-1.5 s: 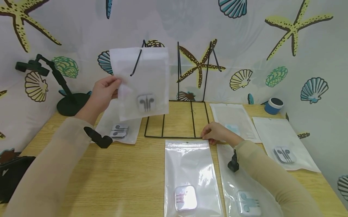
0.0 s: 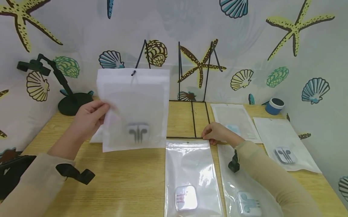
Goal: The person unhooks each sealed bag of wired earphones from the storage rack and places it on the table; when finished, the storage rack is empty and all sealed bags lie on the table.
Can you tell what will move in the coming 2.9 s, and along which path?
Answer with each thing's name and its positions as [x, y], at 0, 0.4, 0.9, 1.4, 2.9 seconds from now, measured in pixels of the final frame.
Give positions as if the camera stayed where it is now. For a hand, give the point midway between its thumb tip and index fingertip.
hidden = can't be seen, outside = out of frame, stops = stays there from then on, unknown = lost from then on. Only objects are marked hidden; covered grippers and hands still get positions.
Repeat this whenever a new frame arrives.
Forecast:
white sealed bag of wired earphones: [134, 109] [132, 112] [130, 125] [134, 148] hidden
left hand: [110, 105] [106, 108] [105, 119] [110, 138] unknown

